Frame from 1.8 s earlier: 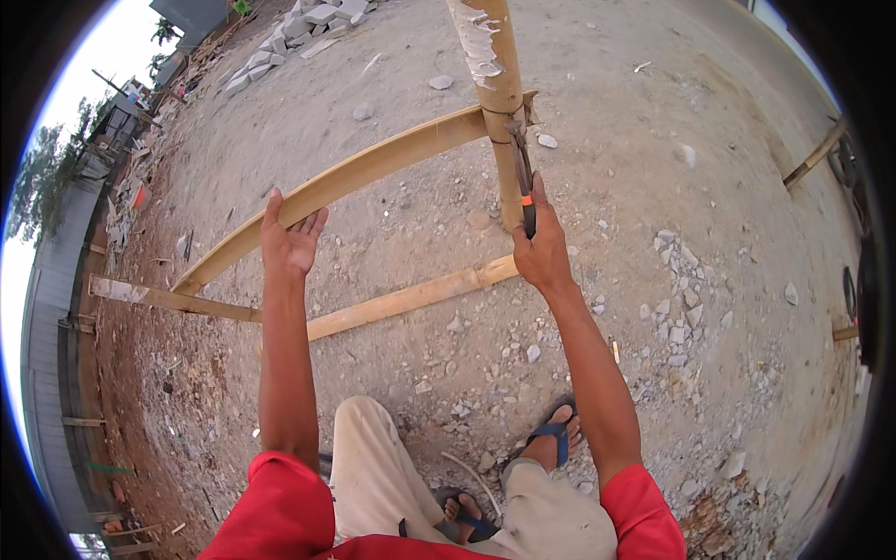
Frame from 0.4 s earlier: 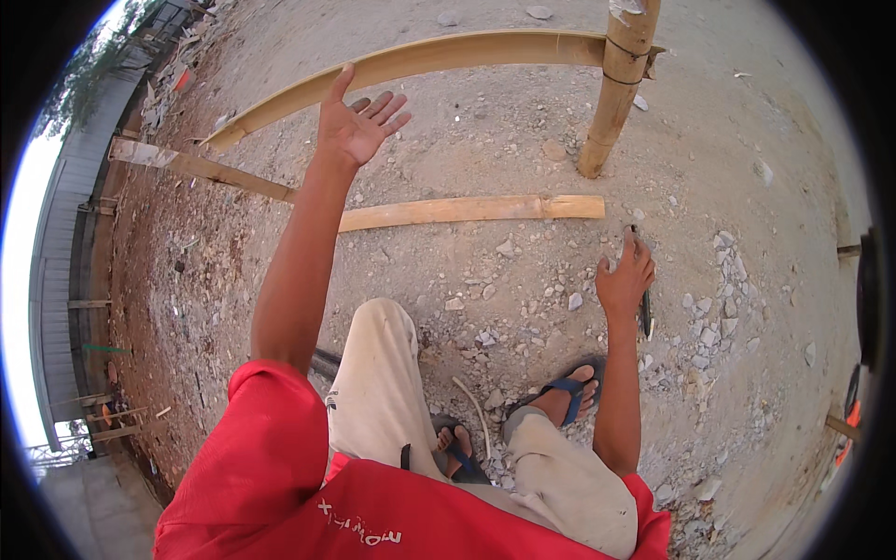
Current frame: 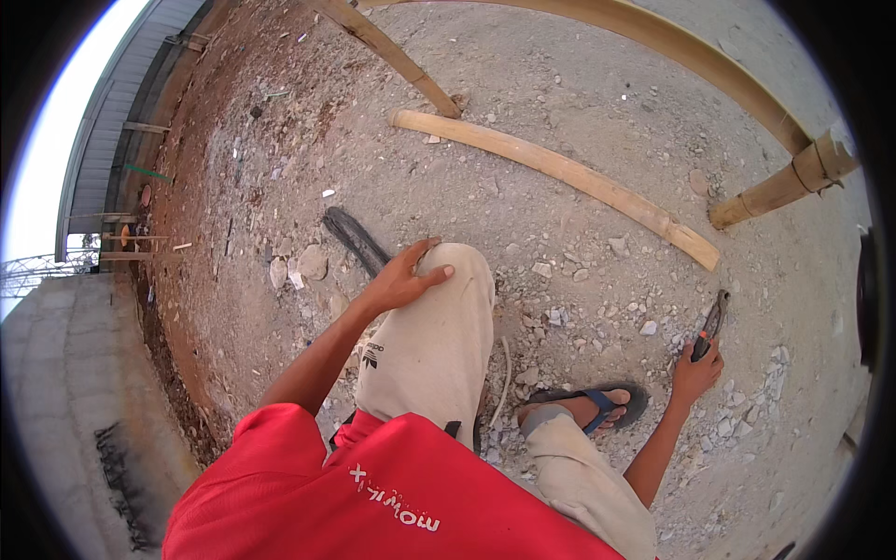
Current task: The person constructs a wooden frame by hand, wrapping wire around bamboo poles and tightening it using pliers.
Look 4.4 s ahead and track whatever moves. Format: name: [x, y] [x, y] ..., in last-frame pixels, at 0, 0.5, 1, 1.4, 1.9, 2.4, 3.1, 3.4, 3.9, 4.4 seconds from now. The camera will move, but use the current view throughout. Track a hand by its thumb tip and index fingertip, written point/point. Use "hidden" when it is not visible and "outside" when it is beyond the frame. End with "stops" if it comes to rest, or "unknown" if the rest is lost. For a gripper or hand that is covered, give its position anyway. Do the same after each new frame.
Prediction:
pliers with black and orange handles: [711, 325] [681, 341] [671, 340] [621, 384] stops
bundle of dark tie wire: [361, 246] [361, 246] [397, 256] [394, 252] [330, 214] [268, 258] [340, 226] [335, 224] [316, 230] [302, 234]
left hand: [448, 261]/[436, 239] [374, 258]/[351, 256] [383, 244]/[360, 250] [378, 238]/[363, 243] [330, 194]/[335, 186] [341, 214]/[320, 196] [389, 191]/[380, 180] [384, 187]/[380, 171] [375, 180]/[368, 162] [363, 180]/[348, 164]
right hand: [690, 344]/[719, 334] [698, 330]/[721, 330] [679, 338]/[712, 321] [695, 299]/[726, 265] [506, 145]/[520, 51] [291, 239]/[313, 210] [387, 183]/[400, 192] [383, 166]/[392, 180] [371, 183]/[385, 177] [362, 165]/[384, 168]

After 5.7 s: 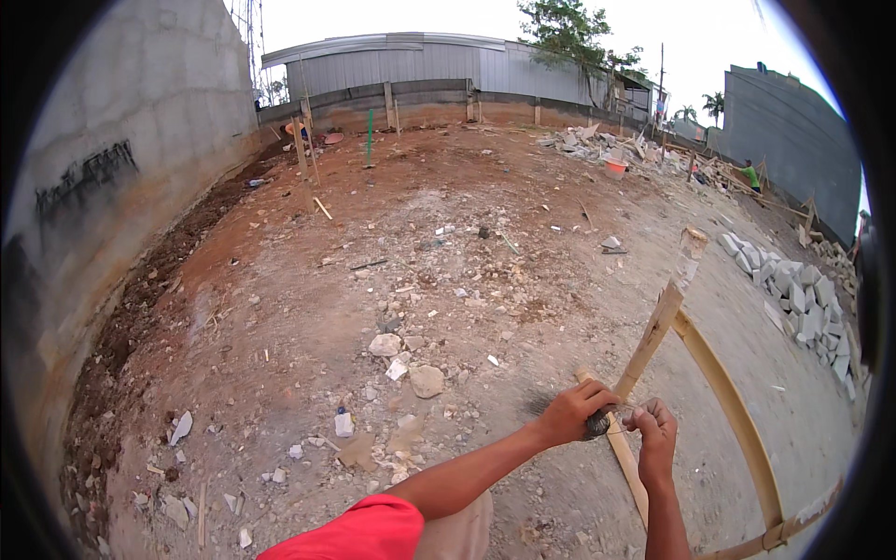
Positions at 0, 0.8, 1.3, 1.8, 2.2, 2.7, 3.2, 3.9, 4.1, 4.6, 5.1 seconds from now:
bundle of dark tie wire: [577, 414] [564, 391] [467, 328] [471, 434] stops
single strand of tie wire: [623, 417] hidden hidden [804, 451] [594, 407] [613, 402] [628, 427] [628, 412] stops
left hand: [604, 410]/[615, 398] [576, 368]/[581, 355] [542, 302]/[567, 288] [604, 438]/[614, 405] [603, 334]/[621, 342] [606, 386]/[610, 397] [632, 428]/[633, 448] [626, 413]/[634, 427] [622, 413]/[628, 425] [620, 411]/[623, 423] [621, 411]/[621, 423]

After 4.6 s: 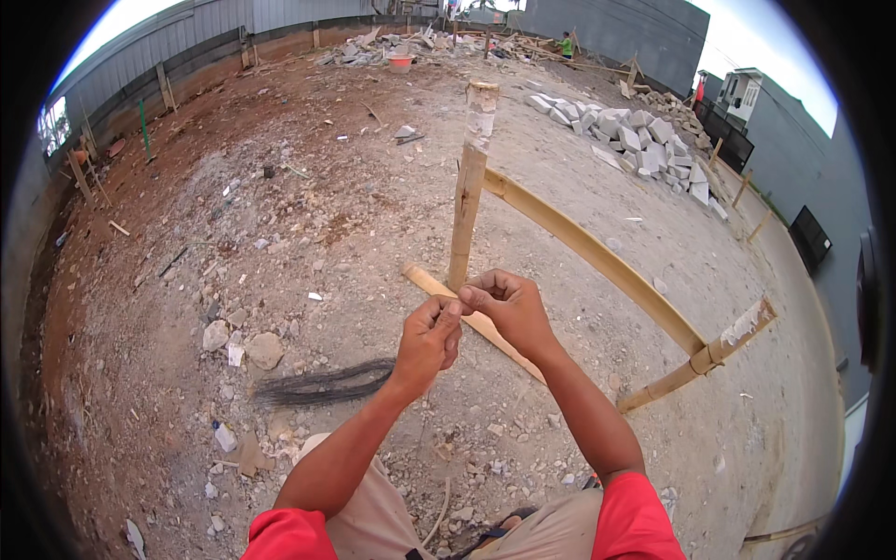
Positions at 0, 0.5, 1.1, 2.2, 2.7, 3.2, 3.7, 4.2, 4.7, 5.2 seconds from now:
single strand of tie wire: [455, 305] [456, 302] [346, 336] [426, 332] [404, 329] [379, 332] [371, 351] [364, 351] [407, 260] [355, 245]
left hand: [454, 302]/[465, 313] [454, 302]/[462, 314] [249, 274]/[259, 272] [412, 246]/[426, 255] [365, 226]/[377, 233] [292, 252]/[300, 257] [277, 294]/[279, 292] [283, 298]/[284, 294] [456, 282]/[465, 289] [448, 276]/[445, 279]
right hand: [467, 293]/[466, 286] [465, 293]/[467, 287] [403, 367]/[396, 365] [445, 397]/[428, 403] [452, 420]/[434, 417] [451, 440]/[448, 436] [432, 403]/[453, 401] [410, 411]/[442, 421] [473, 302]/[476, 335] [480, 290]/[457, 286]

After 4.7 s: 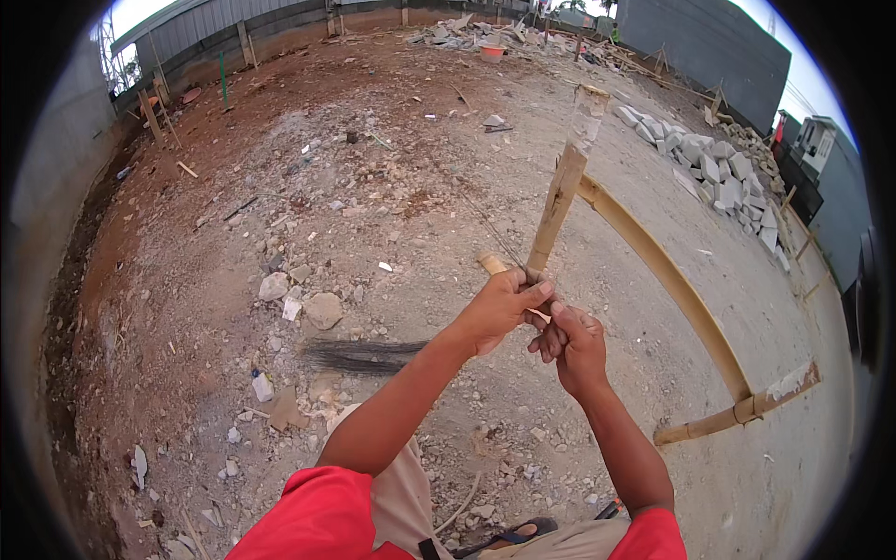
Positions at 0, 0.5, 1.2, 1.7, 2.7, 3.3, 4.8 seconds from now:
single strand of tie wire: [504, 248] [454, 223] [494, 236] [511, 260] [519, 308] [504, 302] [459, 305]
left hand: [549, 280]/[554, 288] [542, 273]/[536, 275] [546, 295]/[540, 295] [542, 285]/[526, 285] [510, 260]/[506, 269] [497, 247]/[505, 261] [351, 212]/[372, 228]
right hand: [562, 304]/[558, 337] [569, 293]/[546, 284] [540, 323]/[545, 322] [543, 320]/[546, 332] [530, 331]/[533, 345] [529, 337]/[533, 336] [541, 367]/[542, 372]

